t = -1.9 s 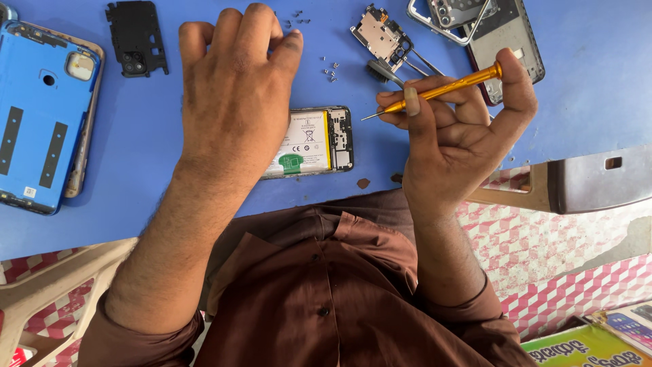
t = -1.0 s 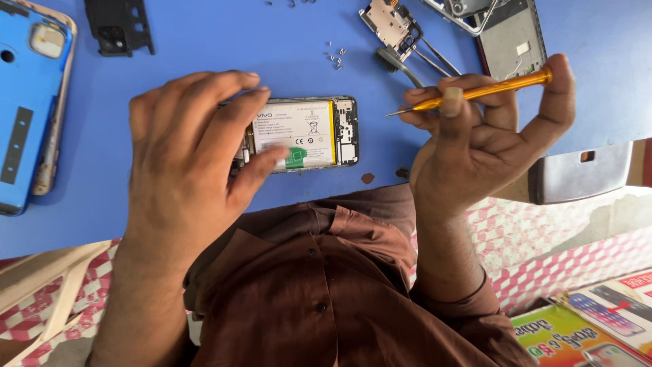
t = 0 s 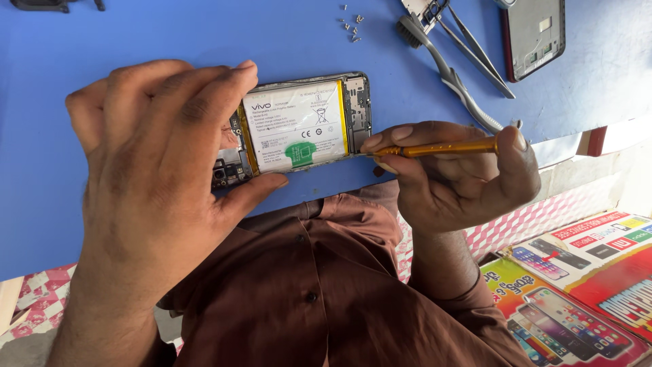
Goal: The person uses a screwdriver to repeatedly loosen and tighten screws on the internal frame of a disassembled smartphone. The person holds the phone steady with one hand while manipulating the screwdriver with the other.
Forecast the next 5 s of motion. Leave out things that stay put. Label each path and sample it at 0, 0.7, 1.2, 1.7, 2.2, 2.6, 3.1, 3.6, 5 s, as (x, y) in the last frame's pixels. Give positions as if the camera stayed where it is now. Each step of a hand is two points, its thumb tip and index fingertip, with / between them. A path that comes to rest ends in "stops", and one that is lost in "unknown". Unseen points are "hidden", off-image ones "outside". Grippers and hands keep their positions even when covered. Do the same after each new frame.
gold precision screwdriver: (443, 149) (426, 154) (414, 152) (415, 154) (414, 158) (407, 150) (404, 152) (395, 143) (390, 144)
left hand: (283, 188)/(246, 80) (289, 186)/(257, 81) (292, 175)/(255, 74) (292, 181)/(258, 77) (289, 174)/(256, 76) (292, 176)/(260, 77) (291, 171)/(259, 69) (289, 168)/(257, 66) (283, 173)/(256, 78)
right hand: (395, 147)/(517, 132) (391, 148)/(505, 135) (377, 158)/(482, 141) (407, 149)/(474, 130) (406, 155)/(463, 141) (372, 165)/(466, 131) (368, 155)/(451, 135) (364, 144)/(441, 119) (364, 151)/(417, 120)

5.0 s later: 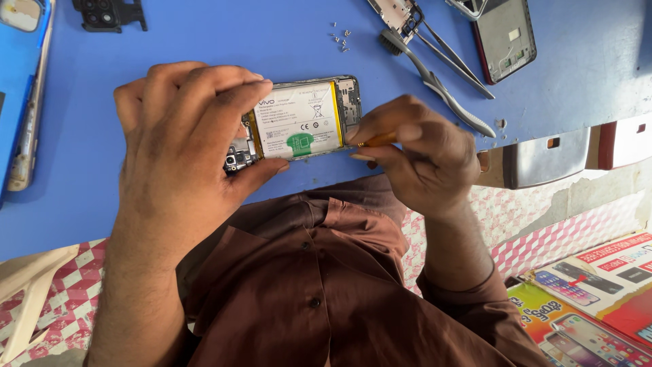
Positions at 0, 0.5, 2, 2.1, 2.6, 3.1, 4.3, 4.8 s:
gold precision screwdriver: (381, 141) (377, 142) (386, 140) (383, 142) (380, 143) (389, 138) (422, 108) (437, 84)
tiny silver screw: hidden hidden hidden hidden hidden hidden (361, 135) (364, 120)
left hand: (290, 175)/(266, 89) (291, 174)/(268, 95) (288, 175)/(267, 99) (287, 175)/(265, 100) (283, 174)/(264, 99) (285, 173)/(267, 99) (285, 176)/(267, 101) (361, 149)/(343, 106)
right hand: (362, 152)/(399, 113) (357, 162)/(390, 132) (362, 147)/(410, 109) (359, 164)/(401, 127) (347, 157)/(396, 118) (363, 146)/(413, 114) (390, 120)/(481, 77) (399, 91)/(498, 55)

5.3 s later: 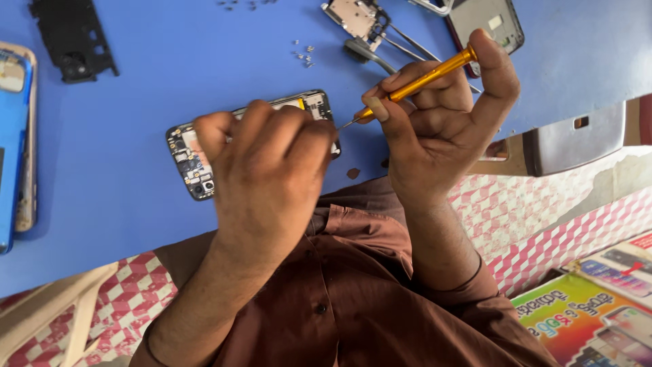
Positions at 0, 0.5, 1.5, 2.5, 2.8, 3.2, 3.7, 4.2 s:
gold precision screwdriver: (414, 87) (410, 76) (429, 81) (425, 130) (416, 133) (405, 133) (383, 125) (374, 111)
opened Vivo smartphone with exposed battery: (254, 144) (254, 144) (260, 144) (274, 166) (272, 161) (268, 157) (266, 153) (263, 150)
left hand: (329, 129)/(319, 134) (282, 64)/(276, 71) (277, 197)/(222, 111) (284, 229)/(247, 144) (284, 222)/(242, 137) (282, 219)/(241, 131) (282, 213)/(241, 127) (280, 207)/(243, 123)
right hand: (379, 92)/(486, 36) (375, 81)/(471, 35) (399, 79)/(504, 45) (400, 134)/(497, 107) (388, 132)/(483, 107) (382, 127)/(460, 114) (364, 151)/(413, 115) (361, 120)/(384, 75)

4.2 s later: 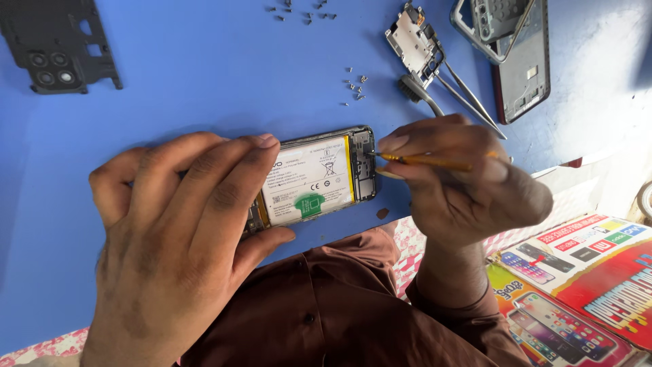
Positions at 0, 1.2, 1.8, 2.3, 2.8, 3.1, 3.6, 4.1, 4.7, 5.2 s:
gold precision screwdriver: (430, 161) (421, 113) (418, 123) (416, 130) (454, 108) (462, 98) (459, 101) (476, 89) (452, 110) (435, 126)
opened Vivo smartphone with exposed battery: (291, 183) (284, 168) (284, 167) (286, 170) stops
tiny silver screw: hidden hidden hidden hidden (368, 136) (368, 121) (362, 123) hidden hidden hidden
left hand: (290, 235)/(265, 146) (284, 211)/(259, 123) (285, 213)/(263, 133) (286, 218)/(266, 141) (288, 219)/(268, 140) (323, 182)/(310, 136) (356, 129)/(346, 122) (315, 75)/(314, 82) (307, 211)/(274, 126) (288, 226)/(253, 148)
right hand: (400, 159)/(465, 137) (375, 126)/(467, 101) (379, 126)/(472, 111) (372, 135)/(472, 113) (416, 107)/(540, 93) (422, 100)/(542, 84) (422, 103)/(538, 87) (446, 86)/(555, 75) (419, 111)/(541, 94) (401, 130)/(521, 106)

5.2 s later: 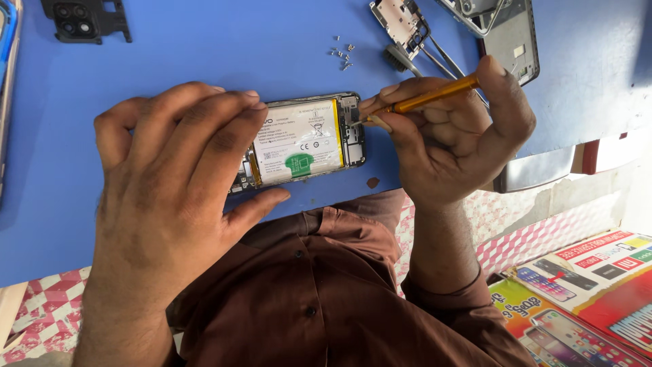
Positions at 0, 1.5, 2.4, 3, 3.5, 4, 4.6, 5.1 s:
gold precision screwdriver: (423, 99) (404, 119) (403, 107) (395, 94) (396, 105) (401, 98) (407, 99) (446, 77)
left hand: (285, 202)/(253, 120) (290, 191)/(259, 114) (289, 190)/(261, 113) (287, 190)/(259, 114) (287, 191)/(258, 114) (285, 190)/(257, 114) (287, 192)/(258, 114) (310, 168)/(278, 98)
right hand: (393, 108)/(499, 69) (383, 124)/(463, 92) (367, 125)/(451, 74) (361, 116)/(449, 61) (373, 113)/(447, 71) (364, 122)/(449, 63) (383, 104)/(467, 60) (415, 85)/(532, 49)

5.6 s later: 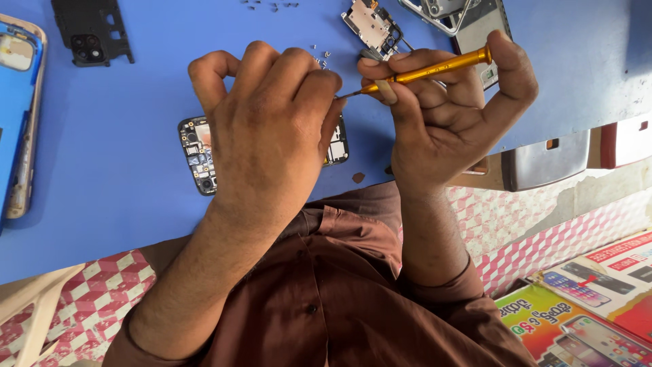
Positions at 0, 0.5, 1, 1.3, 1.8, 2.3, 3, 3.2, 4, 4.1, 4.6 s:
gold precision screwdriver: (422, 72) (441, 67) (428, 64) (405, 60) (413, 54) (478, 71) (461, 148) (467, 164) (449, 213) (449, 210) (456, 182)
opened Vivo smartphone with exposed battery: (264, 145) (264, 145) (264, 145) (268, 144) (266, 142) (267, 141) (268, 154) (268, 164) (268, 170) (268, 165) (267, 154)
tiny silver screw: (336, 98) (332, 89) (328, 80) stops
left hand: (340, 101)/(328, 91) (311, 76)/(310, 68) (251, 143)/(223, 106) (266, 174)/(216, 113) (271, 169)/(224, 109) (274, 179)/(226, 110) (262, 206)/(224, 133) (253, 224)/(215, 143) (239, 238)/(215, 141) (241, 233)/(217, 136) (257, 211)/(223, 127)
right hand: (397, 80)/(494, 52) (417, 68)/(514, 48) (409, 71)/(491, 46) (390, 55)/(464, 31) (395, 50)/(472, 26) (459, 69)/(558, 46) (449, 150)/(539, 138) (449, 162)/(542, 157) (512, 199)/(415, 210) (515, 201)/(418, 209) (494, 205)/(470, 149)

